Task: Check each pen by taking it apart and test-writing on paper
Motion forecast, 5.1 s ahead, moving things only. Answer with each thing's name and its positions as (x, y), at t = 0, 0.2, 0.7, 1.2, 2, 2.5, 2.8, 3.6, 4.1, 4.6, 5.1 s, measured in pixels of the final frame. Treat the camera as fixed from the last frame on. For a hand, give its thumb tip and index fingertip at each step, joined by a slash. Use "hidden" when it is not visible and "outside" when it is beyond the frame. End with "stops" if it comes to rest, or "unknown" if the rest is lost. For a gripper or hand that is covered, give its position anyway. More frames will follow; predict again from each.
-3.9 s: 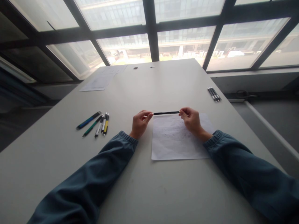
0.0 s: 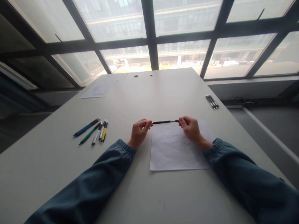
black pen: (166, 122) (166, 122) (166, 122) (167, 122) (167, 122) (167, 122) (167, 122) (167, 123) (168, 122) (167, 123) (173, 123)
left hand: (152, 122)/(153, 128) (152, 121)/(153, 128) (152, 121)/(152, 128) (154, 124)/(154, 124) (155, 124)/(155, 126) (154, 124)/(156, 120) (156, 125)/(155, 124) (150, 122)/(156, 126) (156, 125)/(156, 120) (153, 123)/(155, 121) (159, 127)/(160, 127)
right hand: (179, 118)/(180, 126) (179, 118)/(180, 125) (179, 117)/(180, 126) (176, 119)/(177, 123) (178, 119)/(179, 125) (178, 119)/(178, 122) (178, 118)/(179, 123) (178, 120)/(178, 121) (179, 118)/(179, 120) (178, 119)/(178, 121) (181, 118)/(181, 119)

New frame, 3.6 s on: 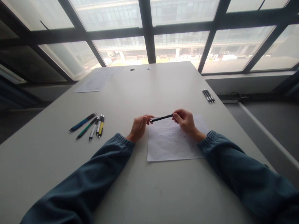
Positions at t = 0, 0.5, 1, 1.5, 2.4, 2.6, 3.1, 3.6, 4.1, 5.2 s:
black pen: (163, 118) (164, 116) (164, 117) (169, 117) (167, 111) (165, 114) (164, 119) stops
thin ink refill: hidden hidden hidden (155, 124) (162, 128) (161, 129) (161, 129) (162, 128) (164, 126) (163, 126)
left hand: (146, 117)/(153, 121) (153, 119)/(153, 115) (149, 117)/(152, 115) (156, 121)/(157, 122) (158, 127)/(159, 124) (155, 120)/(154, 122) (156, 124)/(158, 122) (158, 127)/(157, 127) (156, 123)/(156, 124) (152, 125)/(152, 125)
right hand: (173, 114)/(174, 115) (175, 112)/(175, 114) (174, 114)/(174, 115) (177, 112)/(177, 113) (177, 112)/(176, 111) (174, 114)/(172, 114) (174, 119)/(170, 119) (166, 126)/(165, 126) (171, 121)/(171, 123) (169, 123)/(169, 125)

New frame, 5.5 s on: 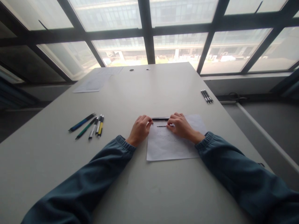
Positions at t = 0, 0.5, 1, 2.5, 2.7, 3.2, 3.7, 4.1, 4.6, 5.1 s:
thin ink refill: (163, 126) (161, 121) (161, 121) (161, 126) (160, 121) (164, 117) (164, 117) (161, 122) (161, 124) (162, 126)
left hand: (151, 123)/(152, 123) (154, 122)/(154, 121) (155, 122)/(154, 121) (159, 128)/(159, 124) (153, 119)/(154, 120) (154, 124)/(153, 123) (156, 122)/(152, 122) (157, 125)/(156, 122) (158, 127)/(158, 124) (159, 127)/(159, 126)
right hand: (167, 126)/(169, 127) (167, 121)/(169, 124) (167, 122)/(168, 124) (165, 126)/(164, 129) (167, 122)/(167, 125) (169, 120)/(169, 123) (169, 120)/(168, 123) (166, 123)/(166, 125) (166, 124)/(166, 127) (165, 126)/(165, 129)

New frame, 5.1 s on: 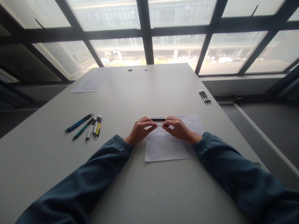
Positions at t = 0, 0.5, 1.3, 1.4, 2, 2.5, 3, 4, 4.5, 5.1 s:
black pen: (160, 119) (160, 119) (163, 122) (163, 122) (169, 113) (170, 112) (167, 115) (162, 119) stops
thin ink refill: (160, 126) (162, 125) (157, 117) (157, 118) (151, 112) (152, 112) (153, 116) hidden hidden hidden
left hand: (157, 127)/(158, 126) (156, 126)/(157, 126) (151, 119)/(151, 120) (152, 119)/(151, 120) (146, 116)/(146, 116) (147, 116)/(147, 117) (148, 117)/(148, 118) (154, 122)/(152, 119) (153, 122)/(153, 120) (151, 120)/(151, 122)
right hand: (163, 127)/(163, 129) (173, 113)/(168, 113) (166, 124)/(164, 124) (166, 124)/(164, 122) (172, 115)/(172, 114) (174, 114)/(173, 113) (174, 116)/(171, 116) (168, 119)/(166, 120) stops

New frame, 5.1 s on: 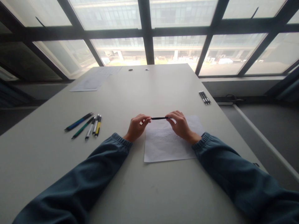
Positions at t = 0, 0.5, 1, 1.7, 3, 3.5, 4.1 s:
left hand: (151, 119)/(151, 121) (149, 119)/(150, 127) (148, 119)/(144, 128) (151, 120)/(151, 120) (152, 122)/(153, 119) (153, 122)/(154, 119) (153, 123)/(155, 120)

